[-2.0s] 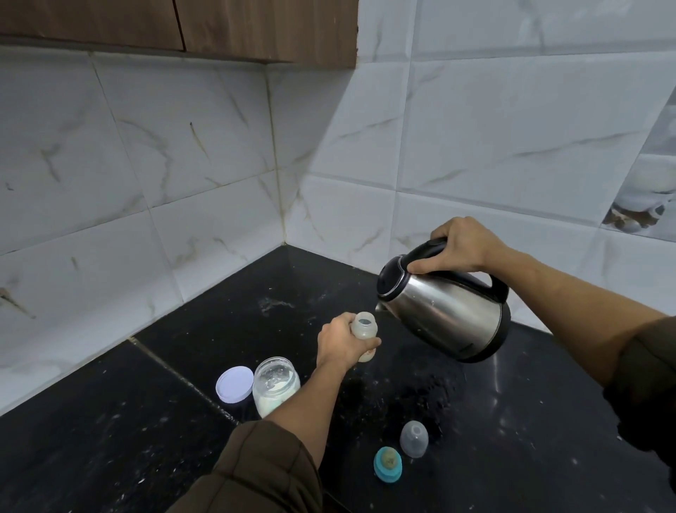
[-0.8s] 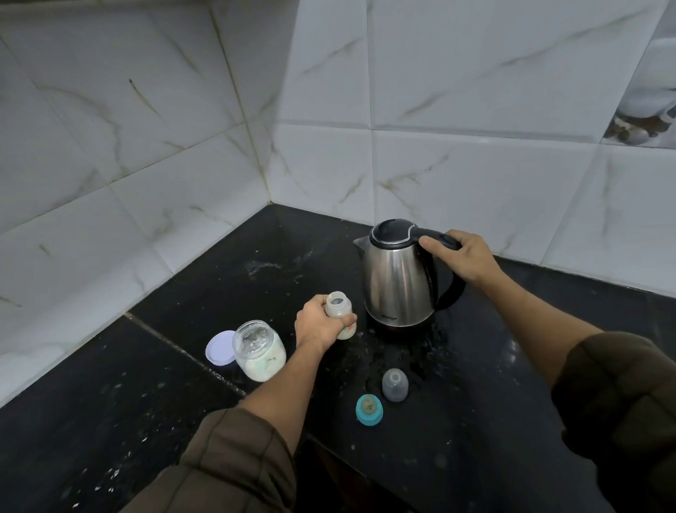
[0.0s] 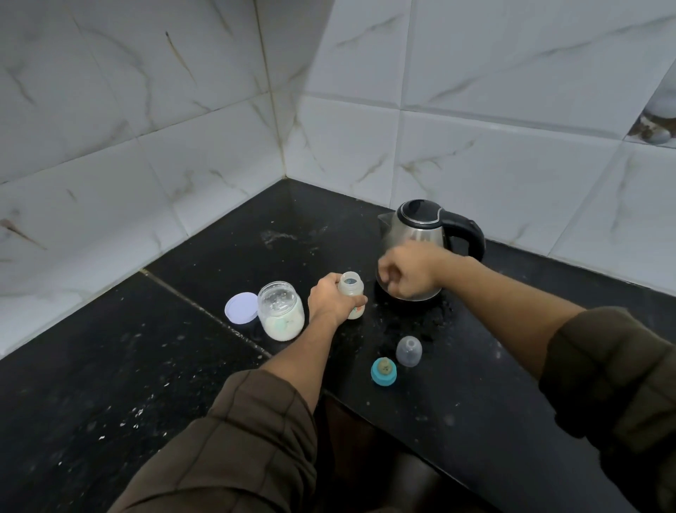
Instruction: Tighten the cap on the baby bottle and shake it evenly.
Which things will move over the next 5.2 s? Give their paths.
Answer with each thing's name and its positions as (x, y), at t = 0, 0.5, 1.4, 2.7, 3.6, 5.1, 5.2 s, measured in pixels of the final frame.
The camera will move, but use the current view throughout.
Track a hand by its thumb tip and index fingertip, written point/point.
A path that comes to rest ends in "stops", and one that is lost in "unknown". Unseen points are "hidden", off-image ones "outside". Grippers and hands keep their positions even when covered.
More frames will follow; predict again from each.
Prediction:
baby bottle: (352, 295) (352, 304) (353, 306) (352, 312) stops
teal screw ring with nipple: (383, 370) (383, 370) (374, 295) (348, 291) stops
left hand: (367, 300)/(347, 284) (366, 311)/(348, 292) (367, 317)/(350, 295) stops
right hand: (393, 288)/(391, 285) (393, 362)/(369, 342) (376, 310)/(371, 289) (344, 302)/(360, 286) (348, 303)/(350, 279) stops

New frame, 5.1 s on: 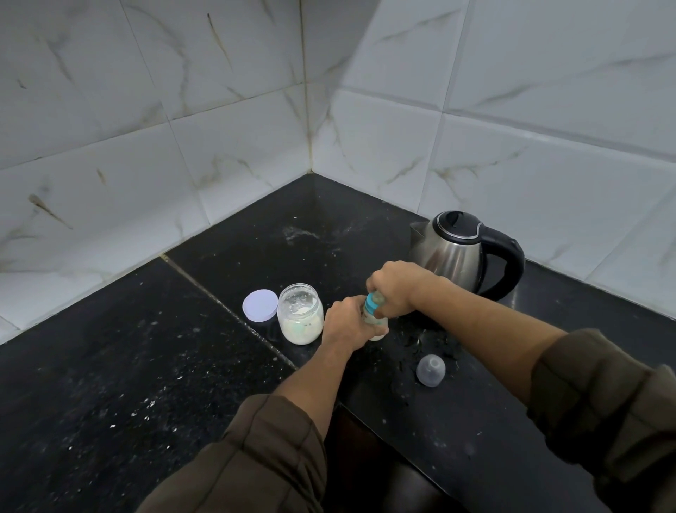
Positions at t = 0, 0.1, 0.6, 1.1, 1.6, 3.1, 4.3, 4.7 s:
clear dome bottle cap: (430, 369) (430, 369) (430, 369) (430, 369) (430, 371) (376, 295) stops
right hand: (375, 312)/(375, 293) (373, 309)/(378, 292) (373, 308)/(378, 294) (367, 314)/(388, 301) (428, 376)/(441, 354) (372, 304)/(382, 285) (370, 297)/(386, 289) (368, 298)/(383, 289)

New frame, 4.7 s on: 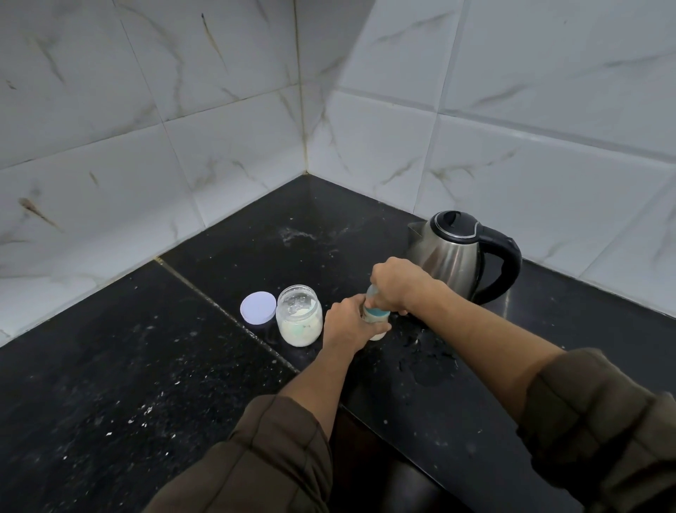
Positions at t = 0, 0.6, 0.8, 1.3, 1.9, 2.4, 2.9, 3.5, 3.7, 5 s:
baby bottle: (375, 324) (376, 324) (377, 321) (377, 270) (359, 185) (362, 176) (377, 162) (381, 156) (376, 173) (397, 123)
teal screw ring with nipple: (376, 309) (372, 308) (376, 302) (377, 241) (381, 151) (377, 135) (399, 127) (405, 128) (390, 128) (435, 89)
clear dome bottle cap: (374, 295) (372, 295) (376, 290) (375, 224) (387, 139) (381, 122) (405, 117) (411, 121) (393, 115) (449, 80)
left hand: (390, 326)/(371, 309) (389, 326)/(371, 314) (391, 322)/(375, 309) (398, 263)/(374, 260) (307, 148)/(307, 178) (314, 140)/(305, 156) (320, 135)/(313, 149) (321, 137)/(315, 149) (318, 138)/(312, 150) (321, 141)/(315, 154)
right hand: (368, 299)/(382, 289) (372, 308)/(378, 288) (376, 306)/(374, 262) (363, 276)/(381, 202) (365, 166)/(389, 136) (370, 151)/(379, 122) (396, 130)/(404, 119) (391, 136)/(390, 123) (391, 137)/(396, 118) (404, 105)/(439, 73)

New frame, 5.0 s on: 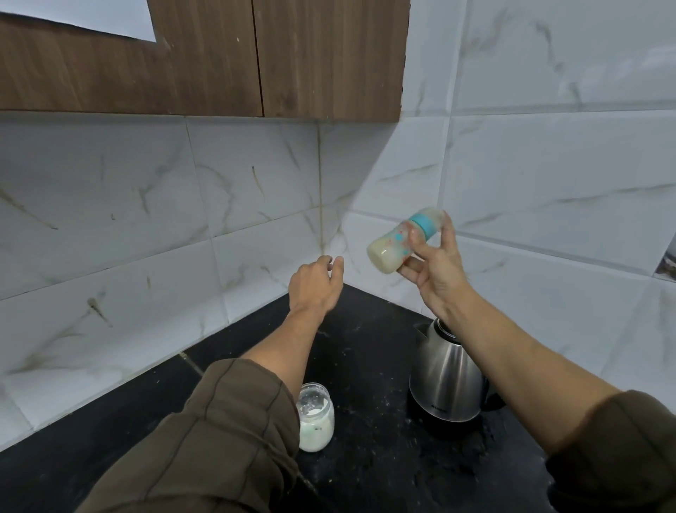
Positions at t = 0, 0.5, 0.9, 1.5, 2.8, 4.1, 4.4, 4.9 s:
baby bottle: (396, 246) (383, 263) (381, 263) (371, 275) (389, 240) (379, 248) (369, 271) (379, 251)
teal screw ring with nipple: (423, 224) (400, 233) (397, 246) (378, 243) (417, 224) (402, 218) (382, 235) (399, 234)
clear dome bottle cap: (433, 217) (407, 223) (403, 239) (380, 235) (426, 219) (413, 206) (388, 219) (409, 230)
right hand: (399, 236)/(426, 212) (386, 255)/(396, 226) (387, 250)/(381, 244) (383, 244)/(375, 242) (404, 225)/(409, 220) (383, 242)/(405, 203) (377, 254)/(390, 212) (392, 233)/(383, 229)

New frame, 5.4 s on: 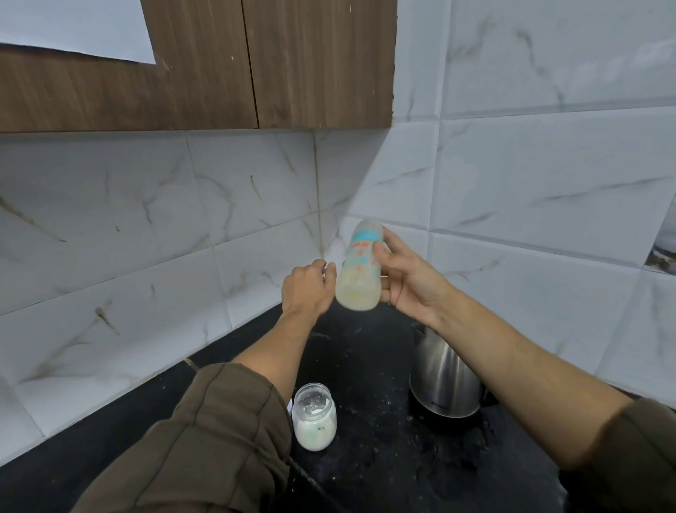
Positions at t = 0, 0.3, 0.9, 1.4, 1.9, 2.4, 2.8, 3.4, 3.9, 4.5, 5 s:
baby bottle: (360, 275) (375, 241) (352, 279) (364, 254) (359, 269) (358, 287) (366, 277) (371, 284) (381, 270) (359, 278) (372, 248)
teal screw ring with nipple: (367, 237) (396, 227) (360, 239) (383, 222) (374, 233) (367, 249) (372, 239) (377, 242) (389, 228) (369, 238) (392, 213)
clear dome bottle cap: (369, 226) (406, 223) (364, 220) (392, 208) (381, 217) (371, 232) (375, 228) (380, 228) (392, 212) (374, 220) (400, 201)
right hand: (371, 244)/(363, 232) (388, 226)/(380, 223) (363, 255)/(371, 208) (371, 241)/(392, 204) (363, 260)/(378, 216) (365, 265)/(371, 228) (375, 244)/(370, 233) (382, 254)/(379, 226) (394, 235)/(398, 206) (371, 251)/(380, 213) (383, 226)/(400, 197)

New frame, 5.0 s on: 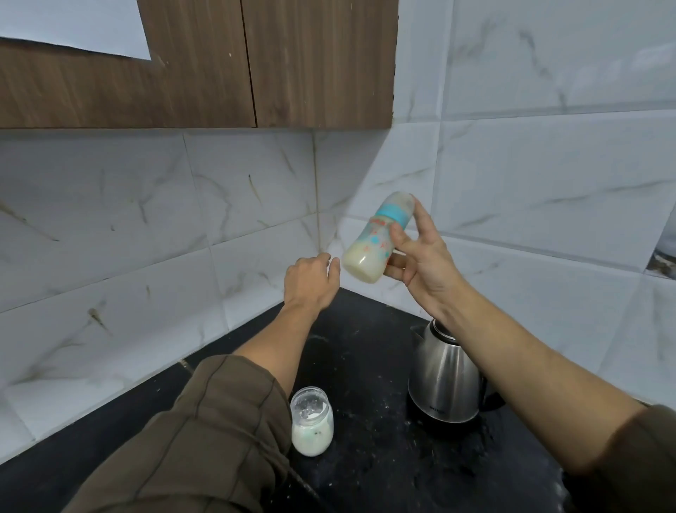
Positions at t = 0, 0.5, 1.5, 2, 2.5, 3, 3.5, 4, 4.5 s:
baby bottle: (372, 250) (374, 248) (381, 245) (363, 261) (362, 260) (377, 230) (362, 269) (373, 246) (385, 232)
teal screw ring with nipple: (392, 215) (397, 213) (400, 217) (377, 220) (373, 218) (401, 202) (366, 225) (384, 211) (404, 209)
clear dome bottle cap: (400, 202) (405, 200) (407, 210) (382, 207) (376, 201) (410, 193) (368, 211) (388, 202) (409, 205)
right hand: (383, 228)/(401, 198) (383, 233)/(396, 201) (399, 221)/(393, 212) (376, 229)/(382, 204) (376, 225)/(389, 190) (393, 210)/(402, 191) (375, 234)/(370, 210) (387, 216)/(380, 208) (398, 214)/(388, 211)

